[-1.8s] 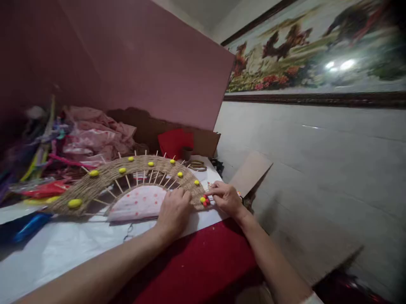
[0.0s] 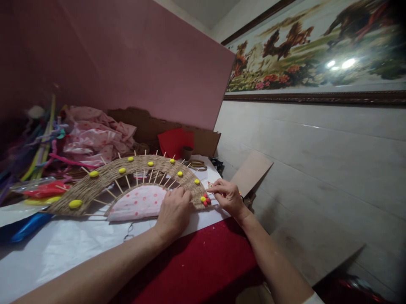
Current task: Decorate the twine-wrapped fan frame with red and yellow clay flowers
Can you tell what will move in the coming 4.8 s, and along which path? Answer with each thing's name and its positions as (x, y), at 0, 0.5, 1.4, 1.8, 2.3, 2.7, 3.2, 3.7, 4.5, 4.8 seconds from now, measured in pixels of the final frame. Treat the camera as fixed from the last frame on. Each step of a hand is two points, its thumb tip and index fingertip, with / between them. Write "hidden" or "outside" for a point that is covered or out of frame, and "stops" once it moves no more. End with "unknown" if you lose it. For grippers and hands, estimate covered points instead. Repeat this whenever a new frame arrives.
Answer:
left hand: (187, 202)/(190, 202) (188, 201)/(190, 202) (189, 196)/(195, 197) (191, 196)/(194, 200) (188, 194)/(194, 185) (190, 196)/(196, 190) (190, 194)/(190, 196) (192, 194)/(193, 195) (194, 195)/(193, 190) (195, 198)/(196, 201)
right hand: (217, 193)/(206, 192) (216, 194)/(205, 195) (221, 184)/(213, 182) (206, 179)/(201, 174) (194, 199)/(190, 194) (192, 204)/(190, 201) (195, 199)/(191, 199) (195, 200)/(191, 200) (202, 192)/(202, 190) (202, 192)/(203, 191)

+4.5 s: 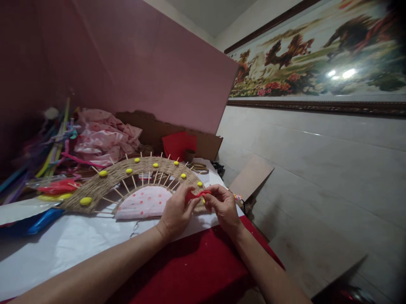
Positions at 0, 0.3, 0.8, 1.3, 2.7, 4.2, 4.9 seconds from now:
red clay lump: (193, 196) (200, 196) (198, 195) (201, 198) (199, 197) (195, 204) (200, 198)
left hand: (197, 196)/(197, 192) (199, 199)/(199, 203) (196, 197)/(198, 197) (195, 197)/(197, 207) (198, 201)/(200, 201) (192, 200)/(198, 202) (197, 199)/(202, 200)
right hand: (206, 194)/(206, 192) (206, 194)/(206, 193) (218, 185)/(219, 186) (211, 191)/(207, 191) (201, 195)/(198, 197) (210, 188)/(209, 189) (202, 195)/(203, 194)

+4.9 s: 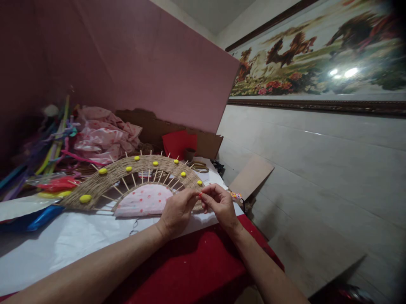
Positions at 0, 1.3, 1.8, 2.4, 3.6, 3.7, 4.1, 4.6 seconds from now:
left hand: (197, 197)/(201, 198) (197, 198)/(202, 201) (198, 198)/(202, 201) (202, 204)/(207, 201) (196, 196)/(197, 200) (196, 196)/(197, 199) (197, 199)/(198, 198) (197, 195)/(197, 200)
right hand: (202, 194)/(203, 192) (204, 193)/(200, 190) (207, 191)/(204, 199) (201, 197)/(204, 209) (201, 197)/(198, 196) (201, 198)/(197, 195) (201, 196)/(200, 198) (220, 181)/(215, 183)

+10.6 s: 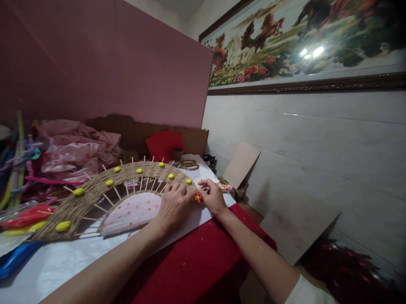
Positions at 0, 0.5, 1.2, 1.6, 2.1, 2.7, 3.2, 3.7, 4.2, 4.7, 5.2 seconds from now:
red clay lump: hidden hidden hidden hidden hidden (185, 182) (169, 204) (174, 205) (178, 211) stops
left hand: (191, 197)/(196, 194) (195, 197)/(201, 190) (200, 204)/(204, 202) (198, 204)/(198, 205) (199, 206)/(202, 205) (184, 184)/(187, 182) (172, 205)/(176, 201) (174, 203)/(175, 202) (179, 207)/(178, 210) (177, 204)/(175, 209) (181, 208)/(176, 212)
right hand: (200, 189)/(198, 186) (203, 187)/(199, 184) (204, 186)/(200, 184) (203, 186)/(200, 184) (203, 186)/(200, 184) (204, 185)/(200, 184) (203, 182)/(202, 188) (187, 206)/(184, 200) (181, 214)/(179, 211) (181, 215)/(178, 209) (183, 214)/(180, 214)

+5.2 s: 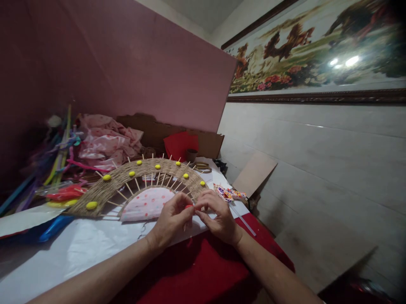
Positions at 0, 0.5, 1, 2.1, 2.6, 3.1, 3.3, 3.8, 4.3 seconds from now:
left hand: (196, 206)/(191, 209) (196, 206)/(190, 209) (194, 208)/(192, 207) (192, 204)/(192, 210) (190, 201)/(193, 199) (196, 206)/(193, 211) (195, 205)/(198, 205) (198, 205)/(196, 212) (199, 202)/(193, 219)
right hand: (198, 212)/(195, 211) (197, 212)/(195, 211) (196, 213)/(196, 214) (204, 199)/(203, 198) (205, 197)/(200, 194) (199, 205)/(198, 205) (201, 203)/(198, 200) (198, 207)/(200, 209) (196, 210)/(197, 207)

